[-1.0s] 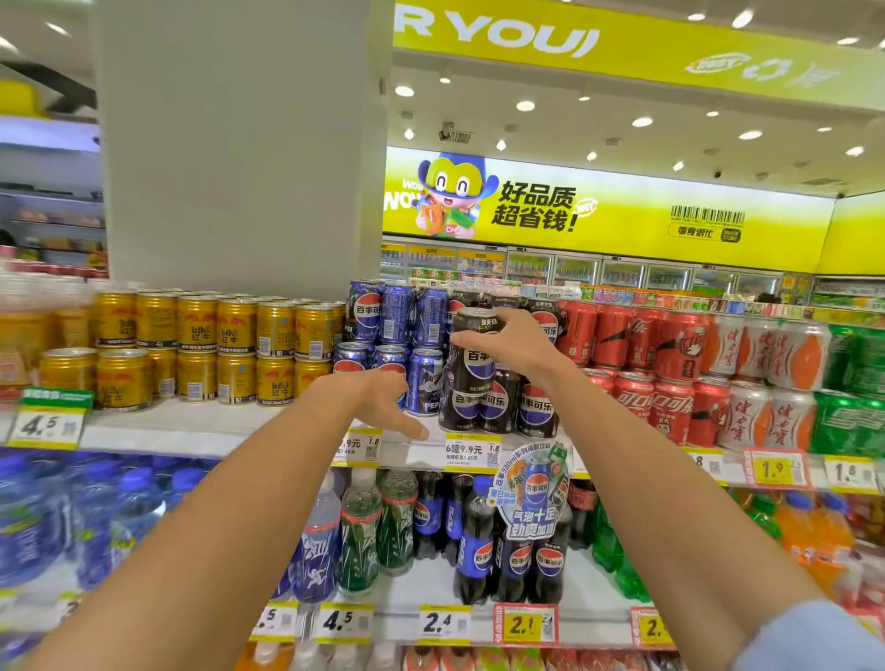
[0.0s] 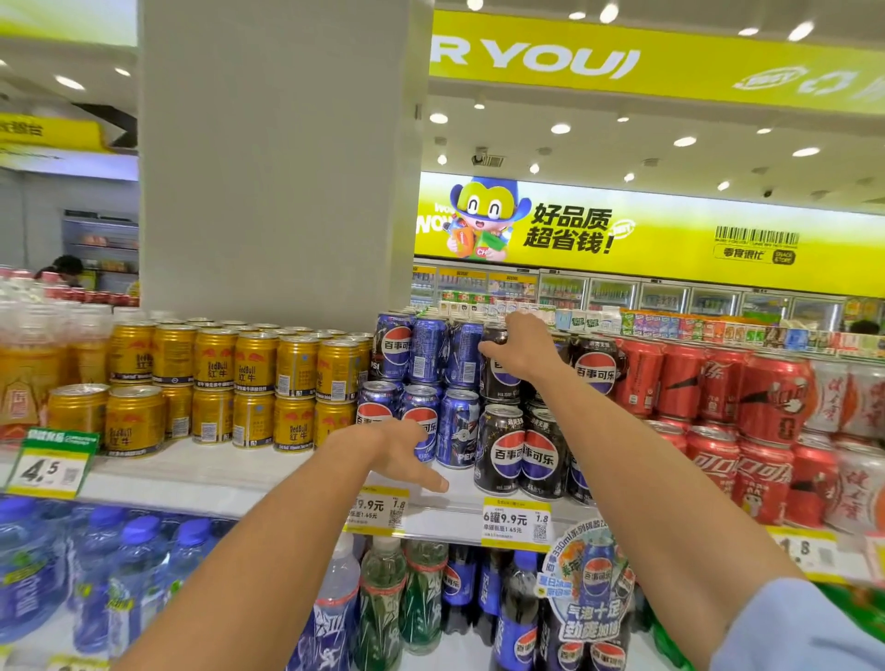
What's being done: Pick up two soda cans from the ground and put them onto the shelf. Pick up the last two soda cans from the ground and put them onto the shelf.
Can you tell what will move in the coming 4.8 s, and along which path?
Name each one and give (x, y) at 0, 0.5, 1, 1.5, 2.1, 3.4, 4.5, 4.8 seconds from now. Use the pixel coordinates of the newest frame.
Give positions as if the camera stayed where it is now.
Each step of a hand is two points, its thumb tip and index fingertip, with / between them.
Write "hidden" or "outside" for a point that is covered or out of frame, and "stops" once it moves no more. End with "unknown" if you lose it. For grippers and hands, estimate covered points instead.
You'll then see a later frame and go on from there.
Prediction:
left hand: (447, 483)/(422, 432) (450, 484)/(426, 435) (453, 490)/(424, 438) (456, 504)/(419, 455) (420, 617)/(385, 550) outside outside outside
right hand: (481, 343)/(512, 341) (484, 344)/(510, 351) (494, 344)/(512, 351) (465, 363)/(480, 358) (450, 572)/(504, 544) outside outside outside

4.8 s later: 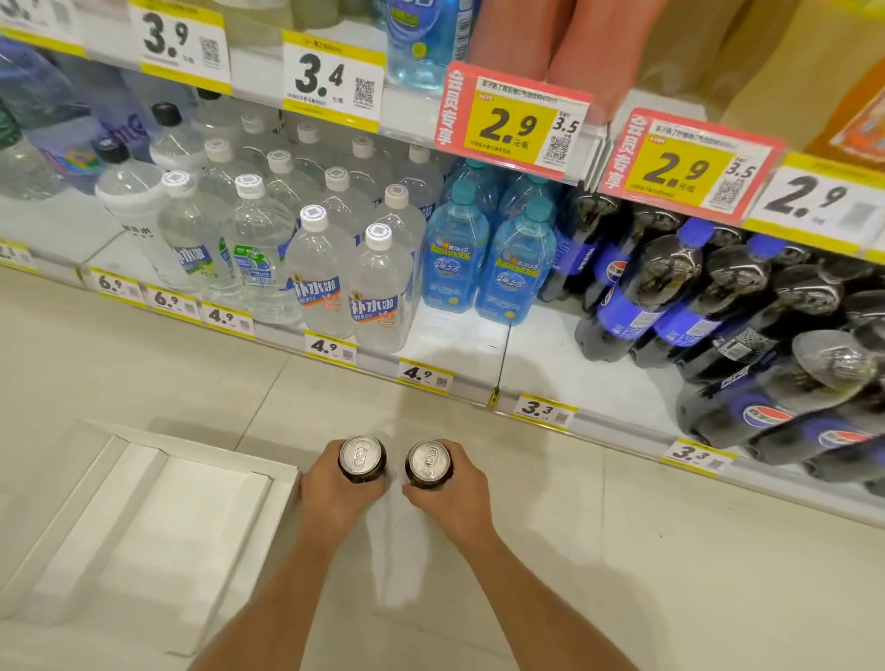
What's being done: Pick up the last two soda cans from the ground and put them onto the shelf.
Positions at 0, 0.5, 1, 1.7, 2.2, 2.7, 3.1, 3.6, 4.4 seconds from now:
black Pepsi can: (362, 461) (384, 320) hidden hidden hidden hidden hidden hidden hidden
black Pepsi can: (429, 466) (493, 363) hidden hidden hidden hidden hidden hidden hidden
left hand: (395, 478)/(370, 455) (439, 395)/(401, 321) unknown
right hand: (409, 494)/(430, 451) (447, 418)/(487, 344) unknown

